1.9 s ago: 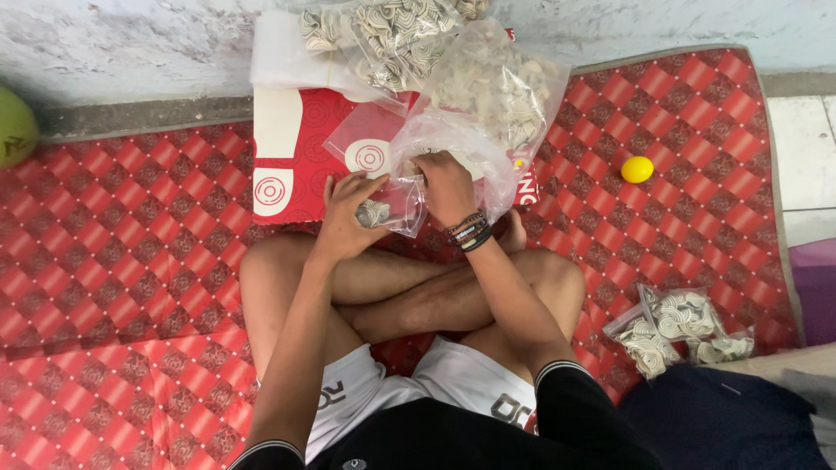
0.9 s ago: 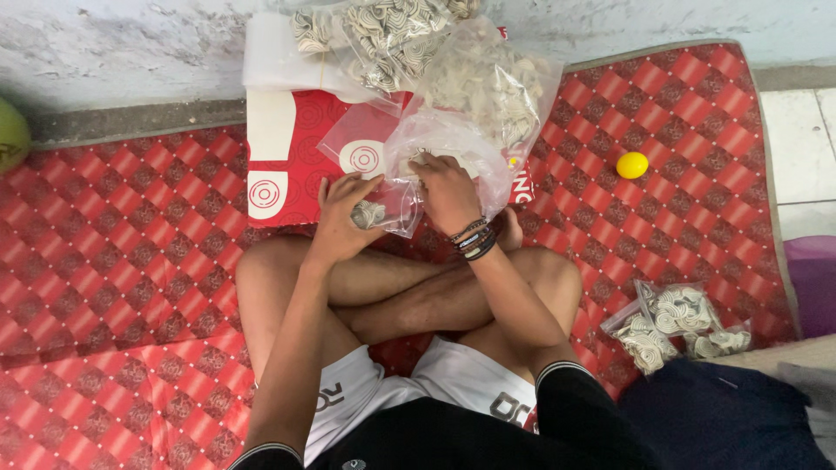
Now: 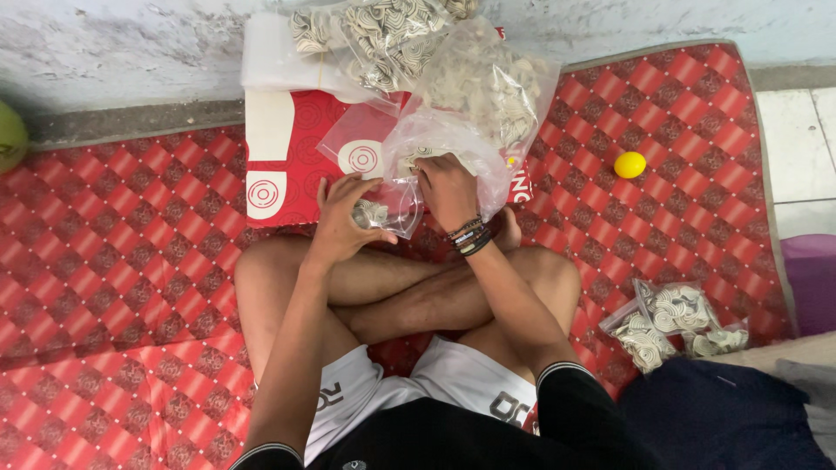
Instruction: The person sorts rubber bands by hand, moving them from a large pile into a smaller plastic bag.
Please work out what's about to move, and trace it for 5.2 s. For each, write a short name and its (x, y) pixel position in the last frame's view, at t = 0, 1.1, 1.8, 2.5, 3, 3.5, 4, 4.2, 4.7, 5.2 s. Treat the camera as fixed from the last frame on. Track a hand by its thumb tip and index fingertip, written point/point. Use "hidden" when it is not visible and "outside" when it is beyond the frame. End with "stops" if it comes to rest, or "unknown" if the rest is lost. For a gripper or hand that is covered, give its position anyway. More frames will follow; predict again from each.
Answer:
small cream rubber band piece: hidden hidden (427, 163) (410, 180) (410, 180) (412, 190) (385, 204) stops
left hand: (399, 244)/(382, 179) (400, 241)/(381, 184) (399, 226)/(370, 179) (399, 228)/(366, 179) (401, 227)/(364, 183) (402, 229)/(366, 184) (403, 229)/(366, 183) stops
right hand: (417, 172)/(415, 166) (420, 162)/(418, 151) (424, 174)/(426, 162) (405, 187)/(413, 170) (406, 190)/(411, 160) (407, 197)/(406, 184) (417, 180)/(413, 174) (426, 171)/(424, 153) (408, 164)/(406, 157) (402, 172)/(402, 166)

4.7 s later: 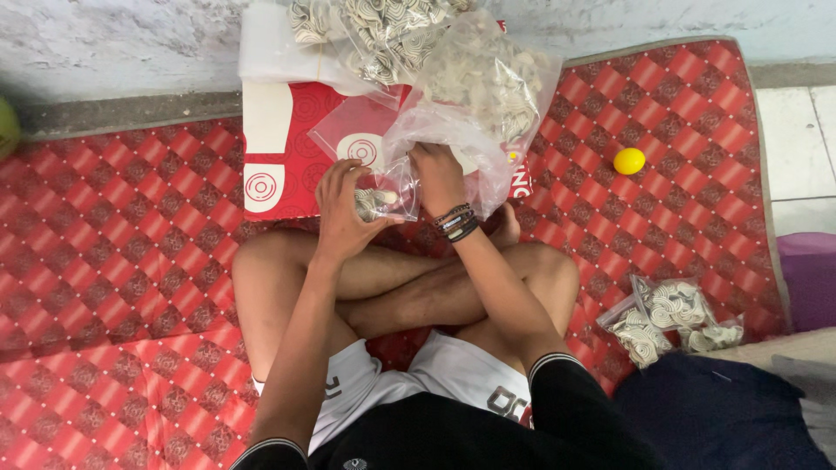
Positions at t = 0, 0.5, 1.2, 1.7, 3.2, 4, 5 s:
right hand: (407, 157)/(405, 150) (401, 165)/(401, 159) (400, 169)/(397, 162) (418, 162)/(412, 153) (427, 184)/(414, 157) (417, 171)/(409, 168) (417, 171)/(416, 167)

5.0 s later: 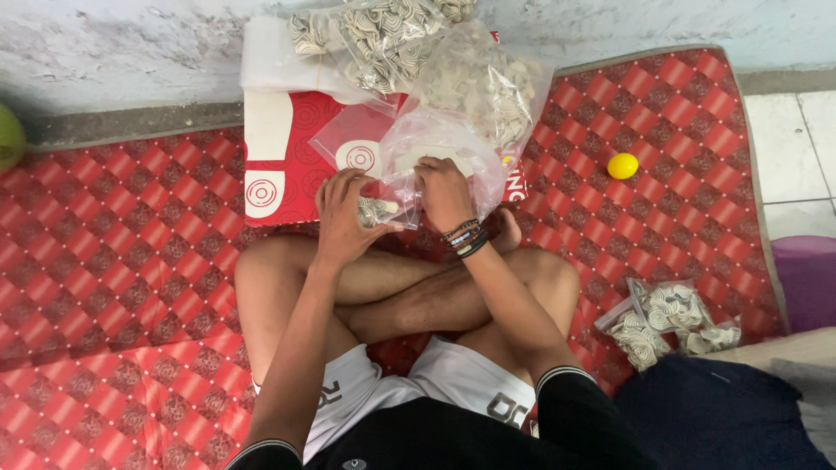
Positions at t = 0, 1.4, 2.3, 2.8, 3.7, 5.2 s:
right hand: (415, 176)/(414, 171) (425, 186)/(408, 164) (422, 179)/(420, 151) (420, 175)/(414, 170) (421, 178)/(411, 181) (416, 171)/(416, 172)

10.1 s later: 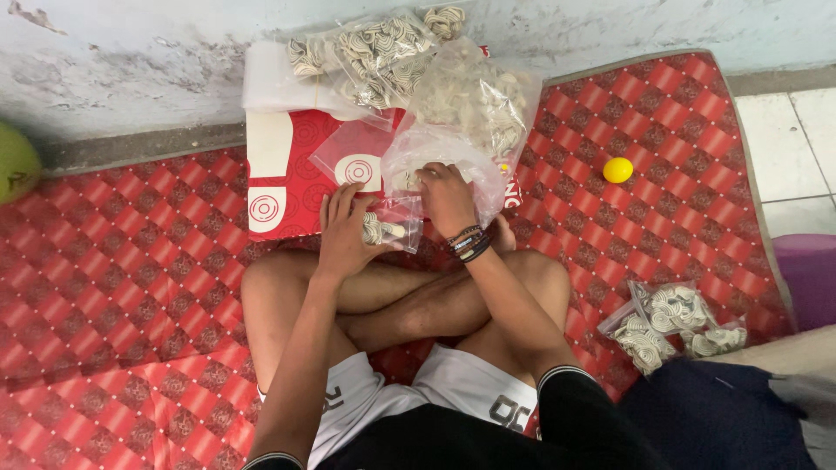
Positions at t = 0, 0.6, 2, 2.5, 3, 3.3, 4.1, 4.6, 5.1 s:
small cream rubber band piece: hidden hidden hidden hidden hidden (424, 177) (422, 210) (417, 211) (410, 223)
right hand: (422, 182)/(416, 175) (410, 175)/(412, 166) (430, 187)/(427, 187) (429, 183)/(422, 180) (432, 176)/(436, 180) (424, 178)/(421, 171) (420, 216)/(429, 209) (413, 217)/(423, 210) (390, 230)/(399, 213)

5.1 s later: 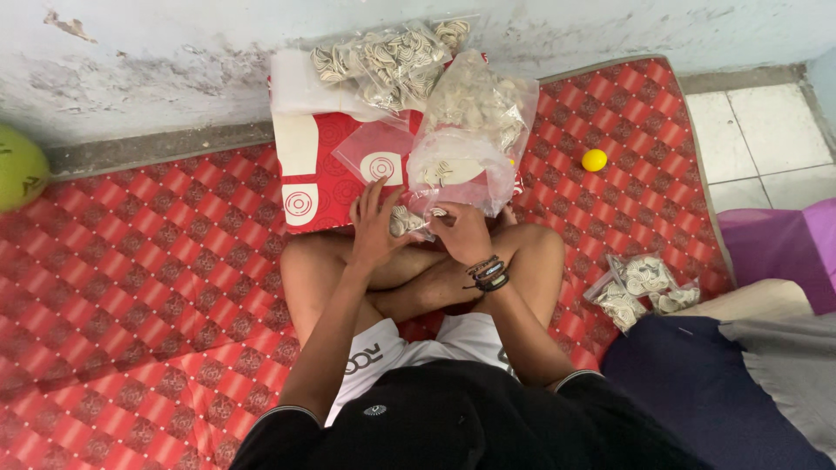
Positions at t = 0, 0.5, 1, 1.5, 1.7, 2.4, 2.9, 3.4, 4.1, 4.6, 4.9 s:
right hand: (422, 218)/(427, 203) (439, 193)/(436, 184) (434, 176)/(435, 182) (435, 162)/(441, 168) (430, 160)/(436, 164) (442, 175)/(449, 178) (432, 179)/(441, 171) (439, 190)/(435, 183) (440, 179)/(442, 184) (439, 173)/(440, 166) (439, 180)/(444, 169)

